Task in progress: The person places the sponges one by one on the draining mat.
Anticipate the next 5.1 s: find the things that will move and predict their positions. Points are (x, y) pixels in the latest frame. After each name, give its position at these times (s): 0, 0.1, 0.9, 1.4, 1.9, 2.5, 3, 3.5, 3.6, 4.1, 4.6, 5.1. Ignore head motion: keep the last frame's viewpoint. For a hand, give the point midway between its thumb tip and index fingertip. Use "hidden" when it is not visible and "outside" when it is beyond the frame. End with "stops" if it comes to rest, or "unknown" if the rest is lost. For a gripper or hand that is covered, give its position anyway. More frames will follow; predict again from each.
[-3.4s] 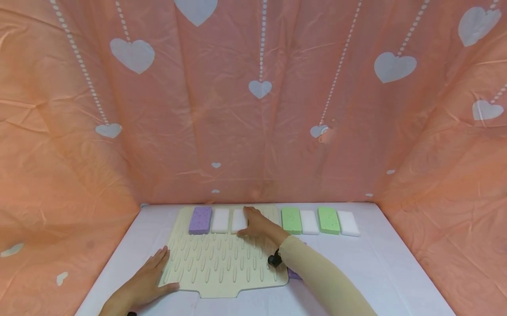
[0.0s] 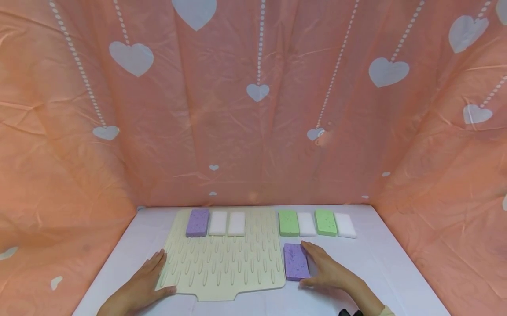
purple sponge: (296, 262) (296, 262) (297, 262) (297, 261) (295, 253) (287, 241) (279, 234) (273, 227) (271, 225) (264, 222) (259, 220) (257, 221)
right hand: (298, 263) (298, 263) (296, 263) (297, 261) (295, 253) (287, 242) (279, 235) (273, 227) (271, 226) unknown

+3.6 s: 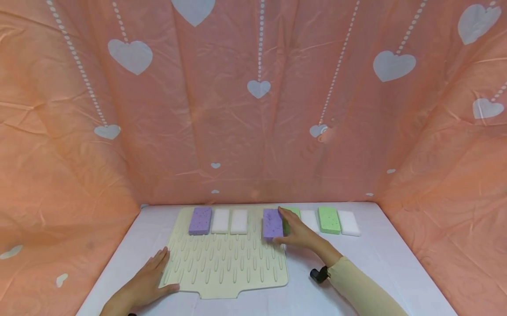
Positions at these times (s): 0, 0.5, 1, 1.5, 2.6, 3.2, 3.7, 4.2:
purple sponge: (273, 224) (267, 221) (261, 219) stops

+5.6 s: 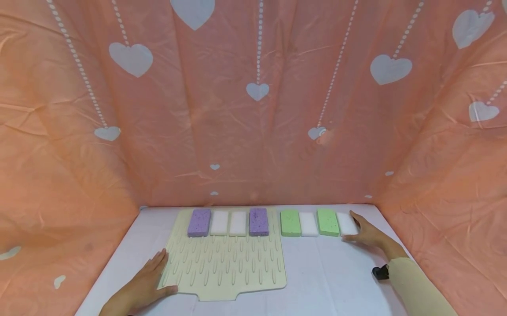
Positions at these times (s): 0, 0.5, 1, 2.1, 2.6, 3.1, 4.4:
white sponge: (347, 224) (347, 225) (350, 221) (314, 222) (298, 225) (283, 231) (240, 240)
right hand: (344, 226) (345, 226) (349, 223) (313, 223) (297, 226) (281, 230) (240, 241)

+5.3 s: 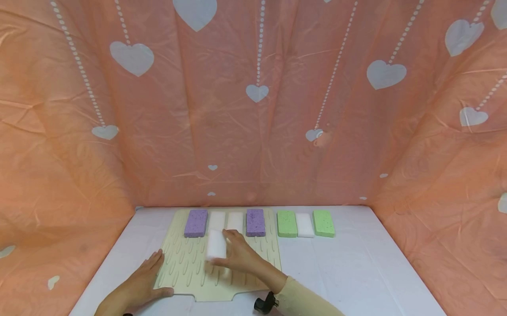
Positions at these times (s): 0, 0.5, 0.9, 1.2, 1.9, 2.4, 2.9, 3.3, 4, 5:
white sponge: (216, 246) (207, 250) (202, 253) (198, 254) (192, 253) (184, 257) (184, 256) (183, 255) (184, 259) (184, 259)
right hand: (214, 246) (203, 253) (197, 255) (194, 258) (189, 255) (188, 258) (186, 258) (185, 257) (188, 256) (233, 242)

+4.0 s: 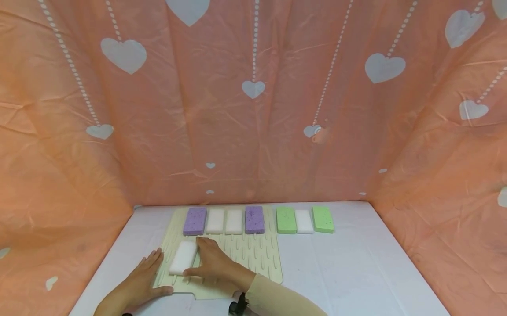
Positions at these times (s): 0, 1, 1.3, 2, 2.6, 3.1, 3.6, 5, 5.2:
right hand: (187, 255) (232, 240) (247, 237) (283, 232) (304, 224) (316, 218) (320, 216) stops

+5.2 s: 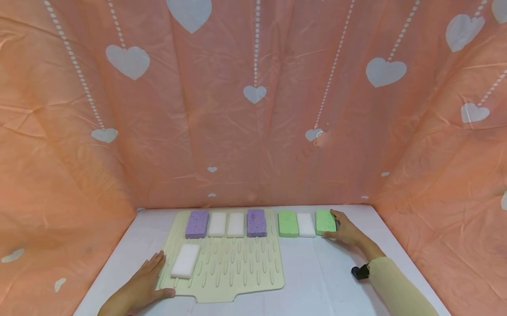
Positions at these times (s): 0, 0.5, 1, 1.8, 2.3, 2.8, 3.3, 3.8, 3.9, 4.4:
green sponge: (326, 222) (322, 221) (312, 221) (291, 231) (272, 241) (252, 251) (234, 255) (218, 255) (216, 255) (210, 255)
right hand: (323, 223) (321, 221) (311, 222) (290, 233) (270, 242) (250, 252) (232, 254) (218, 255) (216, 255) (211, 255)

